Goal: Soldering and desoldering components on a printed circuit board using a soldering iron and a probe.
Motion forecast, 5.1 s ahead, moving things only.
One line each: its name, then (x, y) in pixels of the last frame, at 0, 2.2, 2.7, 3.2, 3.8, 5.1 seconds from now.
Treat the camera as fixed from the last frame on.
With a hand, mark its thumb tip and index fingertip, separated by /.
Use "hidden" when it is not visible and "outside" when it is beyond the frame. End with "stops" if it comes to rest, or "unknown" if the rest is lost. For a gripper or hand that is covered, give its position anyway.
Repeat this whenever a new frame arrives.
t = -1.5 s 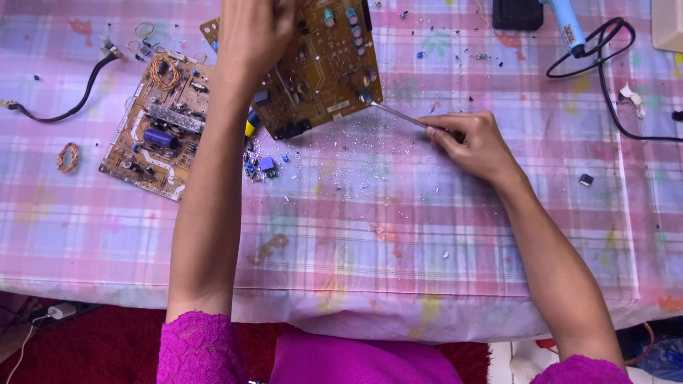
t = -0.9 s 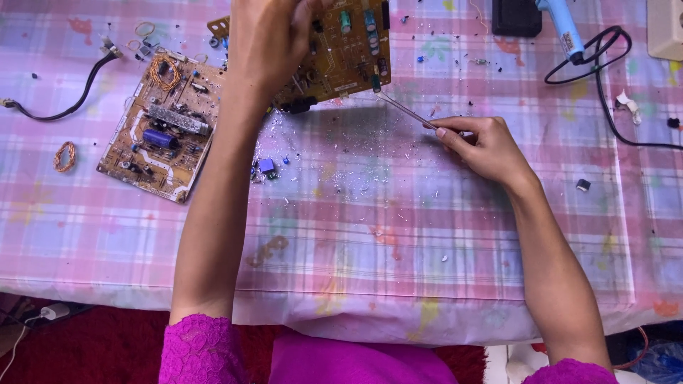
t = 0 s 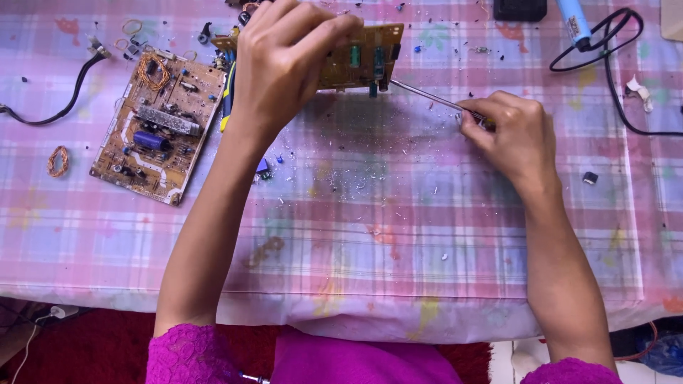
brown circuit board with green underside: (315, 58) hidden (319, 17) stops
yellow-handled flat screwdriver: (467, 110) (452, 107) (453, 90) (451, 77) (448, 83) (448, 123)
small teal capacitor: (374, 90) hidden (370, 72) (368, 70) (365, 74) (373, 144)
right hand: (460, 115)/(460, 103) (441, 106)/(441, 99) (449, 96)/(443, 86) (450, 81)/(443, 75) (441, 88)/(435, 84) (456, 136)/(443, 124)

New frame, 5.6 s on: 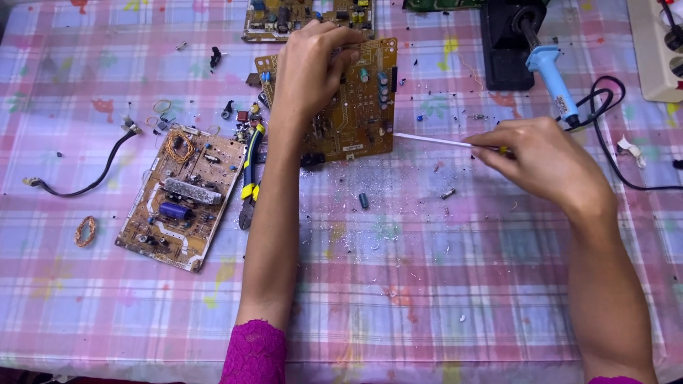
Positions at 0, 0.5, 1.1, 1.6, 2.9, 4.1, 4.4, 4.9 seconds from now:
brown circuit board with green underside: (332, 103) (333, 103) (333, 103) (325, 99) (316, 101) (331, 92) (333, 96) (331, 87)
yellow-handled flat screwdriver: (475, 146) (467, 141) (468, 140) (448, 145) (433, 149) (461, 144) (476, 137) (463, 149)
left hand: (354, 52)/(363, 41) (357, 53)/(364, 40) (357, 53)/(364, 41) (340, 47)/(349, 35) (328, 43)/(335, 30) (347, 45)/(359, 37) (355, 48)/(365, 46) (361, 57)/(370, 61)
right hand: (475, 156)/(466, 139) (467, 147)/(458, 134) (468, 144)/(460, 131) (444, 151)/(433, 146) (428, 149)/(415, 153) (454, 150)/(452, 140) (465, 139)/(463, 126) (459, 136)/(453, 138)

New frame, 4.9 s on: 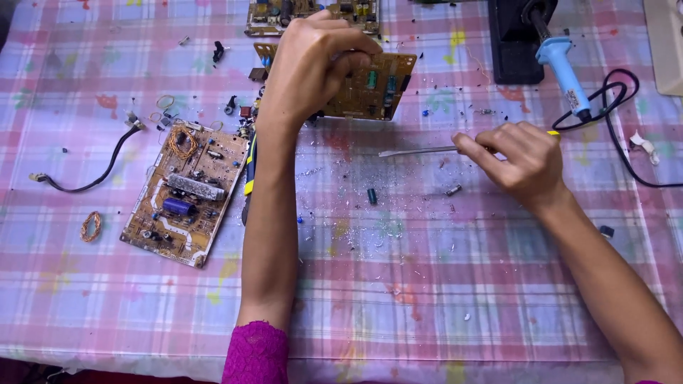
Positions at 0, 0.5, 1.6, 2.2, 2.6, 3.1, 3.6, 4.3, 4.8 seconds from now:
yellow-handled flat screwdriver: (467, 146) (458, 128) (469, 104) (467, 99) (468, 108) (467, 106) (463, 104) (463, 106) (463, 129)
left hand: (364, 52)/(373, 57) (365, 48)/(375, 53) (363, 44)/(367, 49) stops
right hand: (464, 133)/(458, 135) (461, 124)/(454, 125) (480, 102)/(464, 104) (476, 96)/(466, 98) (458, 112)/(460, 116) (457, 111)/(458, 103) (487, 97)/(470, 98) (463, 108)/(464, 112) (477, 136)/(464, 139)

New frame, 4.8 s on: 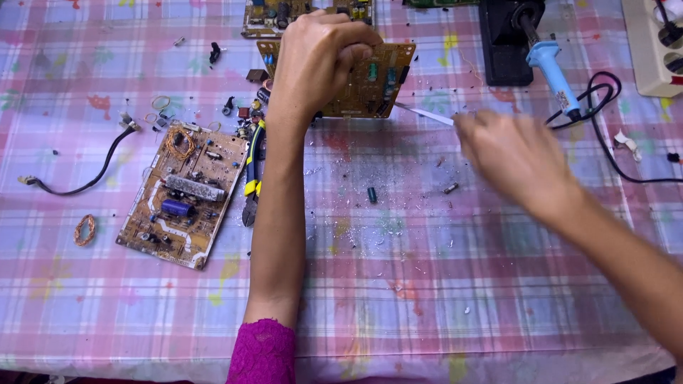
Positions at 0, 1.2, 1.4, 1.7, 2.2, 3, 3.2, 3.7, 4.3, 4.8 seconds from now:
brown circuit board with green underside: (334, 80) (339, 156) (338, 158) (339, 159) (340, 159) (353, 168) (353, 168) (353, 168) (349, 165) (352, 171)
yellow-handled flat screwdriver: (463, 126) (487, 194) (480, 187) (465, 186) (470, 179) (470, 172) (479, 171) (477, 167) (468, 172) (389, 196)
left hand: (364, 42)/(373, 45) (360, 192)/(378, 193) (359, 201)/(375, 201) (361, 203)/(373, 207) (363, 208)/(376, 206) (380, 214)/(388, 216) (381, 213)/(387, 213) (380, 210)/(382, 213) (379, 208)/(392, 205) (399, 232)/(404, 234)
right hand: (477, 132)/(464, 135) (496, 209)/(481, 178) (478, 198)/(466, 167) (463, 192)/(447, 169) (466, 185)/(452, 160) (454, 174)/(438, 151) (454, 172)/(432, 149) (455, 170)/(427, 153) (442, 152)/(423, 134) (448, 131)/(448, 128)

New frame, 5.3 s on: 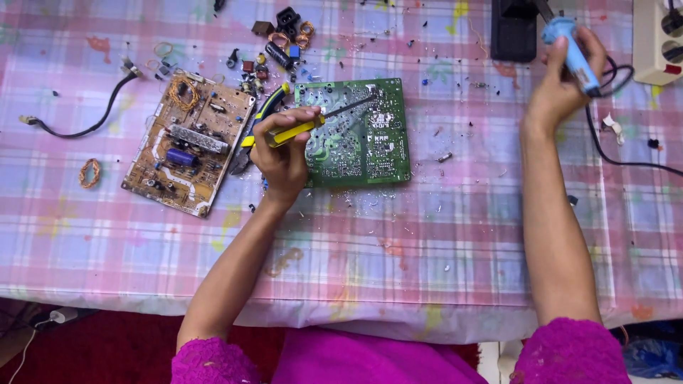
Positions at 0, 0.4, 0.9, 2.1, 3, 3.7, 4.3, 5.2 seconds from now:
yellow-handled flat screwdriver: (318, 121) (318, 126) (325, 134) (328, 134) (328, 136) (334, 132) stops
blue soldering iron: (563, 38) (526, 103) (495, 110) (495, 110) (492, 105) (438, 59) (438, 55) (433, 62)
left hand: (302, 133)/(292, 123) (293, 131)/(286, 121) (306, 135)/(297, 124) (309, 136)/(302, 128) (313, 138)/(304, 130) (325, 142)/(315, 132) stops
right hand: (565, 41)/(578, 35) (547, 91)/(546, 99) (514, 98)/(509, 105) (514, 98)/(514, 105) (506, 90)/(510, 96) (431, 58)/(438, 51) (431, 60)/(436, 45) (420, 65)/(427, 55)

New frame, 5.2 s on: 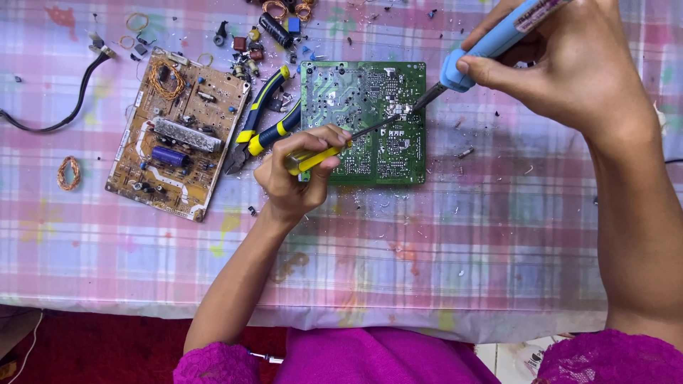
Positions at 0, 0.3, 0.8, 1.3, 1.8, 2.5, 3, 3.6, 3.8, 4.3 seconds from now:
yellow-handled flat screwdriver: (344, 143) (343, 144) (346, 148) (351, 156) stops
blue soldering iron: (473, 58) (472, 57) (472, 65) (555, 109) (536, 116) stops
left hand: (334, 159)/(320, 147) (334, 160)/(320, 147) (336, 162)/(323, 150) (346, 170)/(333, 158) stops
right hand: (456, 61)/(465, 49) (455, 61)/(464, 47) (455, 68)/(467, 56) (581, 96)/(576, 104) (560, 105)/(552, 112) stops

